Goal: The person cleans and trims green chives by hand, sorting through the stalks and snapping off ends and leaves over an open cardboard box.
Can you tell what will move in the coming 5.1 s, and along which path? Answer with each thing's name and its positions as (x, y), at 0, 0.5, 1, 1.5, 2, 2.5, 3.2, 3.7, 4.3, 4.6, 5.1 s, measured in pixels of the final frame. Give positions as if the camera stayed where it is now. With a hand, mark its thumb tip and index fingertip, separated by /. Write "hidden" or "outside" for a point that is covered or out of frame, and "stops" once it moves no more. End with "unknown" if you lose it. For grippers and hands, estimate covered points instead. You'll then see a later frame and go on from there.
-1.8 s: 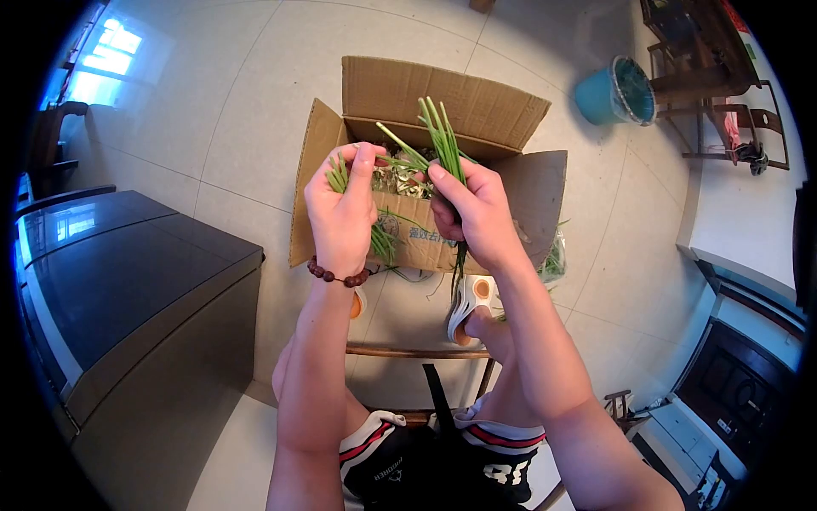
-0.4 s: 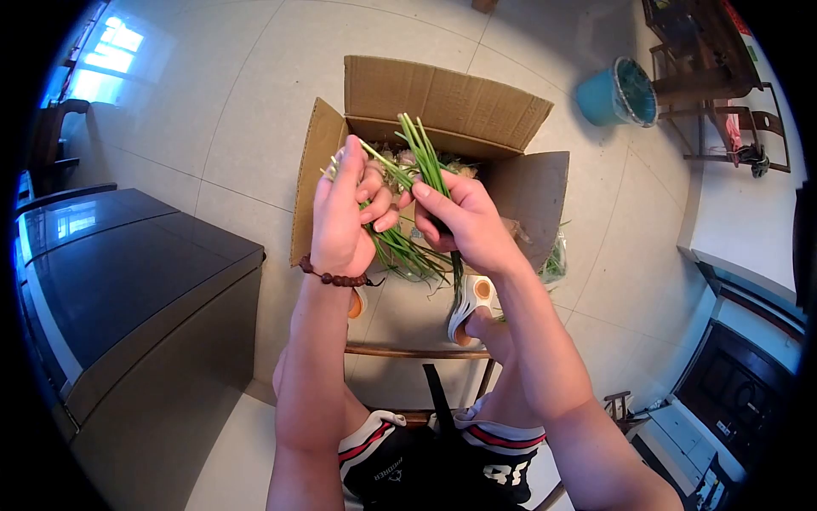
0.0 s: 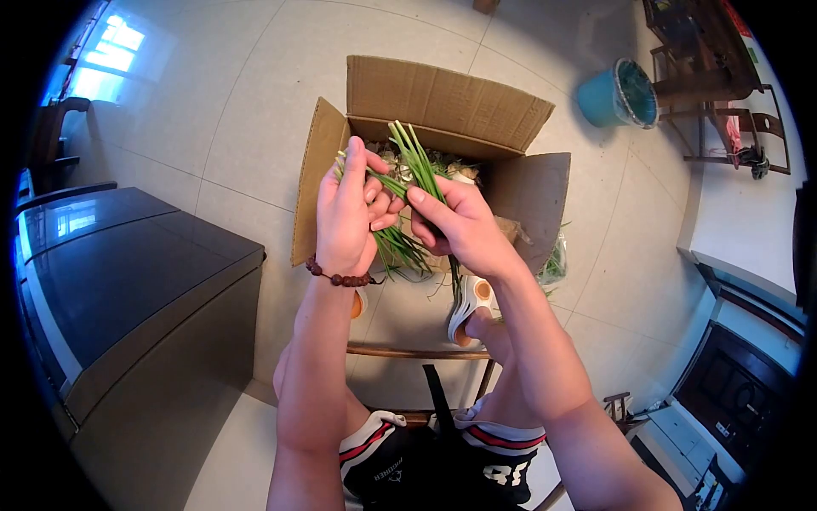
large bunch of green chives: (380, 230) (363, 202) (367, 216) (380, 225) (380, 227) (381, 232) (382, 233) (382, 238) (381, 237) (382, 241) (375, 228)
small bunch of green chives: (430, 187) (429, 189) (441, 184) (428, 189) (445, 180) (464, 168) (471, 175) (489, 168) (489, 165) (457, 181) (429, 200)
left hand: (356, 142)/(378, 170) (296, 142)/(325, 168) (303, 140)/(329, 170) (399, 157)/(403, 156) (395, 159)/(407, 154) (396, 166)/(410, 156) (411, 176)/(420, 163) (417, 185)/(422, 185) (415, 188)/(414, 188) (390, 166)/(394, 169) (335, 147)/(356, 180)
right hand: (414, 190)/(404, 208) (414, 194)/(406, 212) (424, 186)/(417, 206) (416, 193)/(407, 217) (432, 174)/(411, 189) (448, 164)/(432, 182) (428, 185)/(433, 188) (451, 166)/(452, 168) (452, 159)/(444, 155) (416, 196)/(415, 194) (397, 226)/(407, 227)

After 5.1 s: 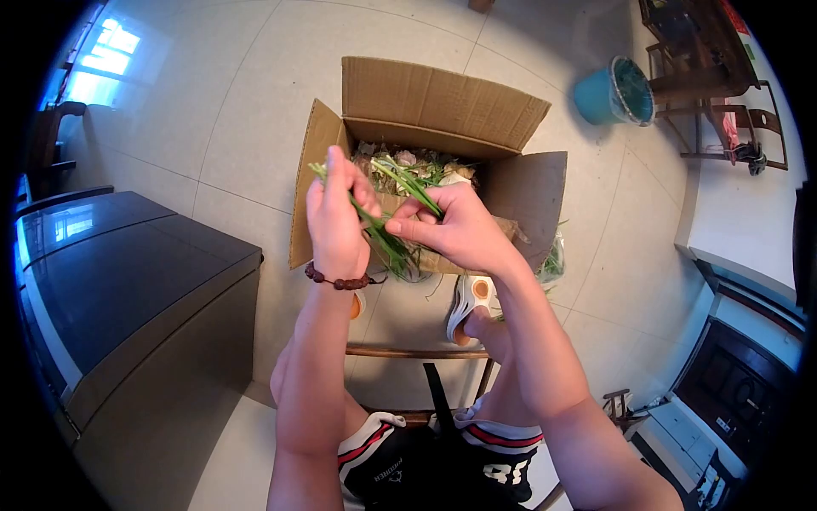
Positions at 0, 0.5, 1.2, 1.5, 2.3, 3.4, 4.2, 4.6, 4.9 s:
large bunch of green chives: (373, 230) (378, 236) (358, 225) (349, 216) (380, 231) (381, 236) (356, 205) (396, 389) outside
small bunch of green chives: (426, 201) (429, 195) (435, 181) (441, 179) (425, 182) hidden hidden hidden hidden
left hand: (331, 149)/(352, 181) (380, 156)/(390, 168) (330, 147)/(344, 151) (295, 147)/(312, 159) (407, 166)/(408, 170) (388, 157)/(400, 167) (286, 136)/(314, 184) (423, 455)/(439, 399) outside
right hand: (394, 228)/(405, 228) (403, 200)/(402, 209) (425, 180)/(407, 208) (433, 180)/(417, 210) (416, 194)/(426, 209) (409, 199)/(421, 211) (405, 301)/(427, 293) (446, 346)/(368, 335) outside

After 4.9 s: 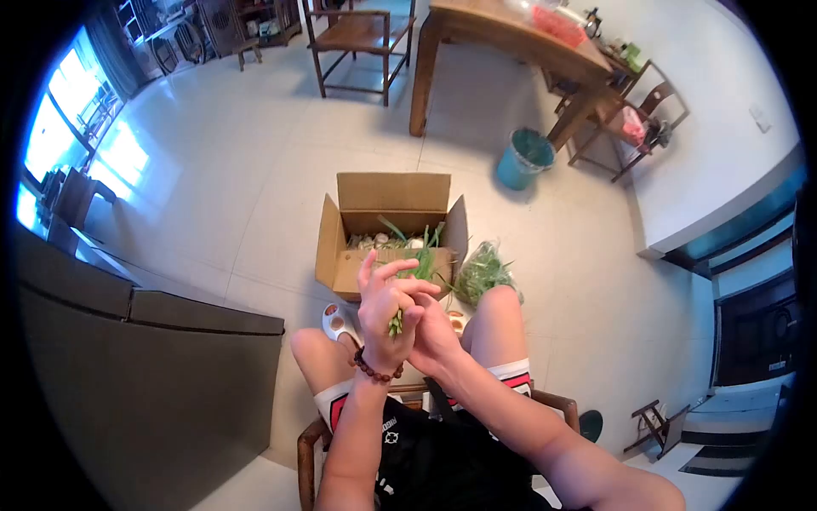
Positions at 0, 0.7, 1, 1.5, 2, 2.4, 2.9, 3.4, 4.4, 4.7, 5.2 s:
large bunch of green chives: (408, 287) (470, 313) (409, 344) (415, 302) (420, 252) (417, 214) (413, 218) (407, 219) (405, 219) (407, 224) (409, 213)
left hand: (426, 301)/(412, 309) (461, 442)/(448, 389) (425, 347)/(431, 332) (372, 271)/(392, 265) (352, 223)/(368, 220) (348, 212)/(360, 211) (372, 204)/(377, 206) (379, 211)/(380, 211) (378, 205)/(383, 212) (370, 204)/(371, 213) (372, 200)/(375, 205)
right hand: (412, 284)/(385, 284) (457, 323)/(447, 336) (421, 367)/(418, 345) (439, 324)/(445, 323) (445, 272)/(451, 270) (443, 228)/(450, 222) (435, 221)/(440, 215) (431, 226)/(435, 220) (430, 223)/(433, 217) stops

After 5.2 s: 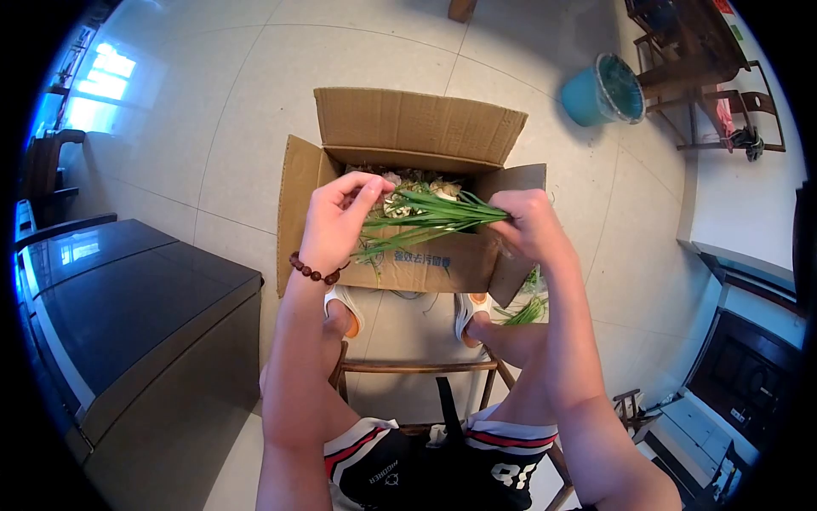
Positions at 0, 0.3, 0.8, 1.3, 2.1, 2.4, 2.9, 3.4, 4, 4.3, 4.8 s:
large bunch of green chives: (452, 213) (458, 207) (454, 186) (454, 179) (462, 171) (459, 173) (456, 169) (458, 165) (478, 153) stops
left hand: (375, 180)/(381, 184) (392, 185)/(408, 180) (371, 163)/(394, 159) (396, 192)/(389, 163) (362, 168)/(363, 159) (360, 160)/(385, 166) (374, 176)/(380, 171) (361, 155)/(380, 160) (345, 157)/(366, 174) (328, 157)/(352, 174) (362, 164)/(372, 188)
right hand: (487, 225)/(497, 214) (489, 219)/(499, 210) (480, 204)/(489, 200) (478, 200)/(484, 196) (487, 194)/(491, 189) (483, 194)/(490, 188) (483, 193)/(490, 189) (470, 194)/(476, 205) (483, 185)/(488, 204) (487, 183)/(496, 206) (484, 189)/(491, 207)

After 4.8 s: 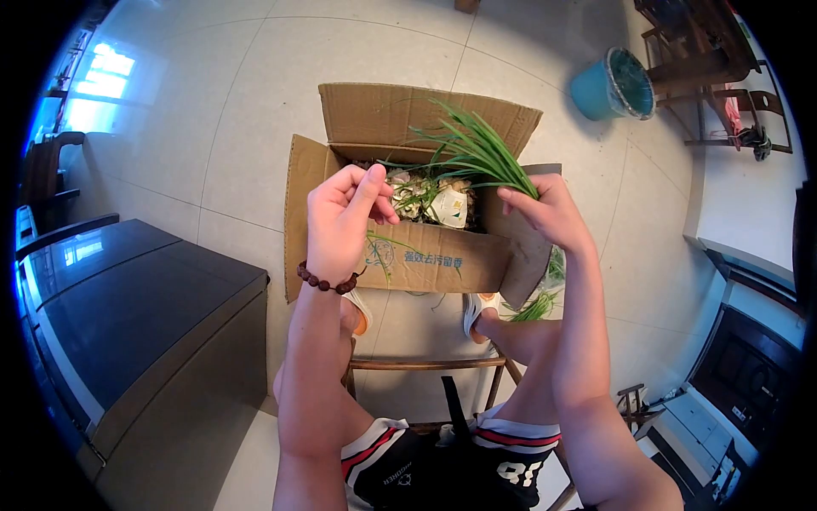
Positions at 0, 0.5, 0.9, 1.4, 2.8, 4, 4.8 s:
large bunch of green chives: (493, 158) (496, 153) (470, 173) (463, 166) (424, 195) (424, 201) (423, 207)
left hand: (374, 169)/(384, 194) (340, 158)/(366, 185) (376, 161)/(386, 151) (345, 174)/(425, 170) (397, 179)/(407, 189) (394, 197)/(383, 176) (382, 189)/(367, 167)
right hand: (501, 194)/(507, 211) (505, 190)/(513, 219) (478, 216)/(487, 250) (463, 200)/(466, 242) (426, 232)/(420, 276) (429, 233)/(418, 285) (421, 244)/(416, 291)

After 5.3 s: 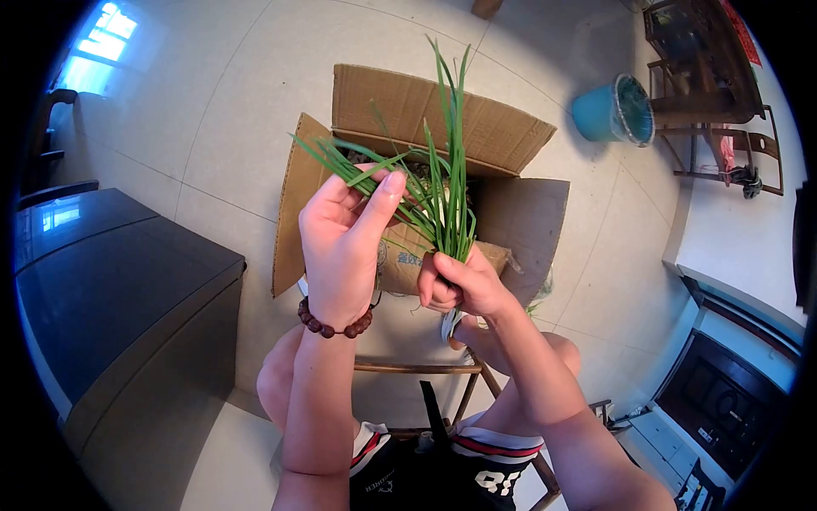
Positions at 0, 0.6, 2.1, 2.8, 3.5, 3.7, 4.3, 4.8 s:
large bunch of green chives: (446, 212) (450, 213) (452, 213) (433, 216) (430, 216) (420, 226) (419, 224) (404, 219)
left hand: (389, 178)/(391, 171) (377, 176)/(385, 167) (376, 178)/(381, 162) (368, 175)/(365, 157) (338, 166)/(344, 156) (316, 161)/(322, 147) (348, 168)/(358, 163) (358, 171)/(346, 151)
right hand: (441, 250)/(426, 301) (441, 255)/(430, 301) (447, 257)/(434, 300) (429, 267)/(430, 304) (427, 267)/(429, 304) (423, 278)/(427, 312) (420, 281)/(427, 312) (416, 259)/(429, 270)

